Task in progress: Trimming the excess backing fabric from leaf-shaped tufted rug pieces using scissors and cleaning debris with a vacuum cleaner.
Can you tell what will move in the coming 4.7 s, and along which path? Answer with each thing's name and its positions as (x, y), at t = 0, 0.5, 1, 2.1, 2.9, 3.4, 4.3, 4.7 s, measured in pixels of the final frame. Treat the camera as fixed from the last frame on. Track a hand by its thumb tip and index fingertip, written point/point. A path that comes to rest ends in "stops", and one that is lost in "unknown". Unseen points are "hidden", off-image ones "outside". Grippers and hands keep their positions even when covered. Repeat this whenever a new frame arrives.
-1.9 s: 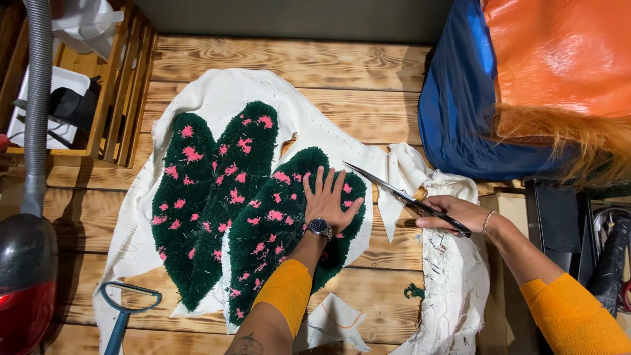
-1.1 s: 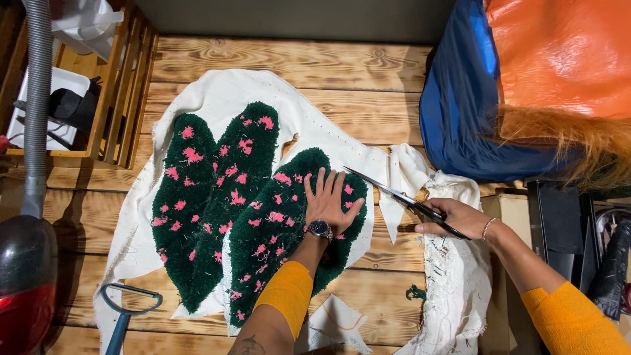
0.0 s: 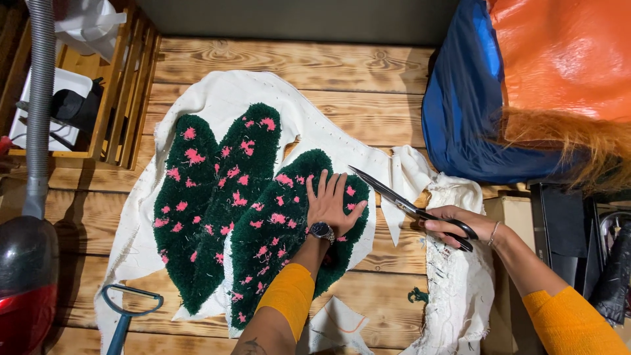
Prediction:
large black-handled scissors: (412, 208) (398, 202) (396, 202) (385, 191) (374, 179) (372, 168) (376, 157) (369, 155)
right hand: (424, 224)/(435, 234) (403, 219)/(413, 227) (402, 218)/(404, 224) (388, 208)/(402, 217) (378, 196)/(388, 203) (379, 187)/(395, 189) (386, 178)/(395, 177) (374, 176)/(383, 172)

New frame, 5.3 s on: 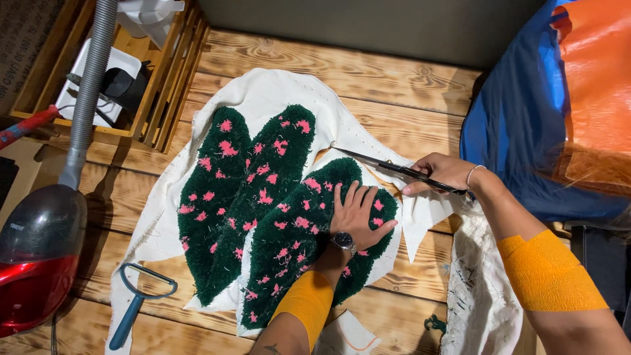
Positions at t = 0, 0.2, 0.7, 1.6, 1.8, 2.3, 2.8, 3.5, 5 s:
large black-handled scissors: (405, 172) (405, 179) (432, 247) (440, 255) stops
rounded green tufted leaf rug with pink spots: (314, 235) (314, 235) (319, 244) (326, 256) (322, 268) (342, 274) (350, 279) (345, 286) (340, 281)
left hand: (394, 224)/(372, 186) (393, 225)/(371, 186) (275, 227)/(262, 217) (282, 335)/(296, 326) (283, 346)/(299, 337) (292, 326)/(303, 315) (307, 306)/(288, 281) (313, 294)/(305, 265) (326, 306)/(312, 252)
right hand: (402, 193)/(416, 190) (411, 208)/(431, 205) (431, 287)/(445, 266) (342, 320)/(324, 315) (338, 329)/(315, 321) outside outside (333, 328)/(362, 299) (332, 255)/(344, 222)

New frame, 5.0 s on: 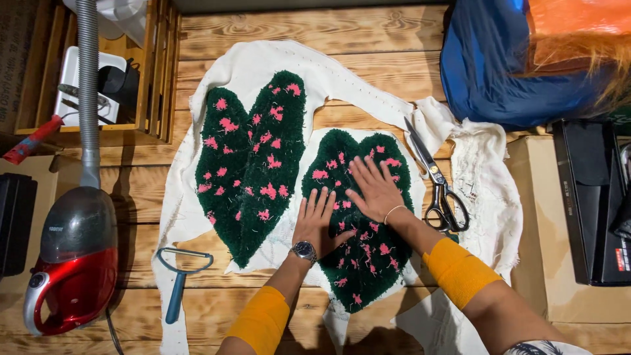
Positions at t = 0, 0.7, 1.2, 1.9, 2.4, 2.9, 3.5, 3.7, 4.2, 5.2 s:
rounded green tufted leaf rug with pink spots: (357, 212) (357, 212) (357, 212) (360, 214) (368, 221) (368, 215) (368, 228) (366, 222) stops
red handheld vacuum cleaner with grey hose: (76, 254) (76, 254) (76, 254) (76, 254) (76, 254) (76, 254) (76, 254) (76, 254) (88, 266) (203, 303)
left hand: (353, 234)/(331, 191) (345, 267)/(322, 216) (346, 261)/(325, 213) (328, 271)/(319, 277) (366, 316)/(363, 298) (360, 303)/(349, 284) (220, 289)/(219, 287) (117, 312)/(116, 308) (54, 284)/(26, 305) (141, 343)/(123, 339)
right hand: (349, 192)/(353, 161) (350, 238)/(359, 203) (360, 302)/(348, 256) (416, 248)/(434, 233) (423, 277)/(416, 279) (379, 302)/(386, 303) (372, 304)/(381, 284) (364, 297)/(376, 277) (339, 265)/(344, 258) (421, 169)/(431, 169)

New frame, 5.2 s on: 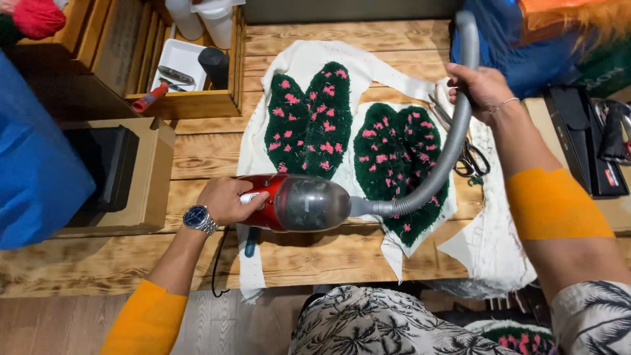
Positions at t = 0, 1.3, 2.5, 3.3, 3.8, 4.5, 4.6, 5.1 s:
red handheld vacuum cleaner with grey hose: (286, 203) (313, 228) (295, 223) stops
left hand: (265, 196)/(245, 203) (317, 213)/(293, 204) (388, 210)/(356, 166) (388, 227)/(380, 171) (399, 233)/(393, 176) (400, 233)/(389, 176) stops
right hand: (450, 66)/(454, 74) (415, 207)/(405, 196) (447, 208)/(440, 211) (438, 208)/(433, 205) (451, 219)/(442, 211) (436, 206)/(429, 199) (453, 186)/(450, 182) (437, 179)/(433, 176)

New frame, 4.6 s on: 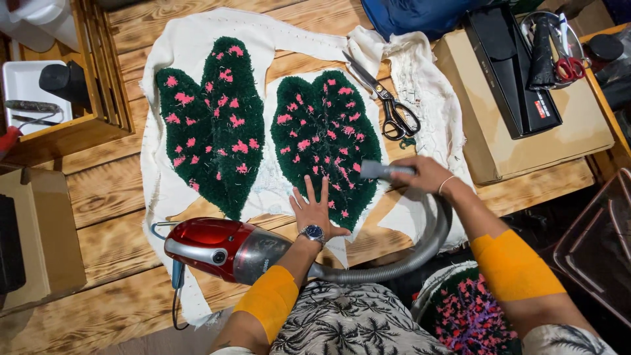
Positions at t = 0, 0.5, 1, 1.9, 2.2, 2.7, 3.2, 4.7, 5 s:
left hand: (349, 236)/(323, 176) (349, 239)/(323, 178) (348, 239)/(321, 178) (338, 200)/(311, 167) (330, 192)/(284, 150) stops
right hand: (393, 177)/(391, 169) (376, 172)/(373, 165) (360, 165)/(358, 157) (340, 151)/(337, 146) (333, 145)/(331, 139) (314, 119)/(313, 115) (335, 93)/(342, 88) (366, 135)/(367, 134) (376, 141)/(376, 137)

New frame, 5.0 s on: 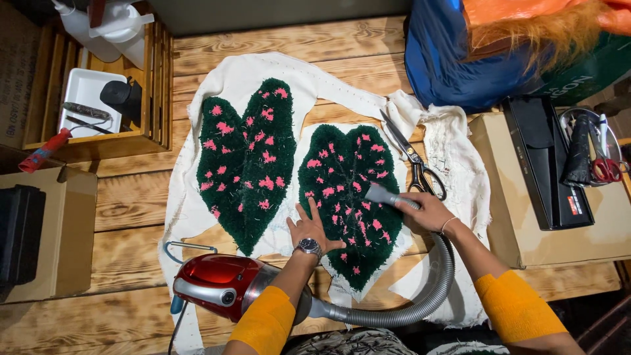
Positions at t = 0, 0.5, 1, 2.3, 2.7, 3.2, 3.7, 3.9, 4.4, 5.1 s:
rounded green tufted leaf rug with pink spots: (350, 199) (350, 199) (350, 199) (333, 169) (354, 201) (354, 203) (350, 208) (349, 209) (354, 211) (354, 211)
red handheld vacuum cleaner with grey hose: (239, 289) (242, 291) (240, 293) (243, 290) (244, 295) (238, 291) (236, 298) (234, 301) (239, 313) (239, 332)
left hand: (345, 248)/(308, 197) (344, 238)/(305, 198) (333, 246)/(307, 205) (368, 188)/(373, 151) (384, 242)/(402, 225) (348, 266)/(338, 255) (344, 286)/(331, 248) (352, 274)/(336, 248) (251, 310)/(229, 293) (218, 343)/(215, 325)
right hand: (398, 205)/(398, 199) (402, 241)/(397, 232) (404, 230)/(406, 213) (441, 213)/(452, 212) (427, 225)/(439, 226) (371, 234)/(367, 216) (399, 223)/(407, 215) (385, 231)/(389, 220) (407, 204)/(415, 183) (388, 239)/(382, 193)

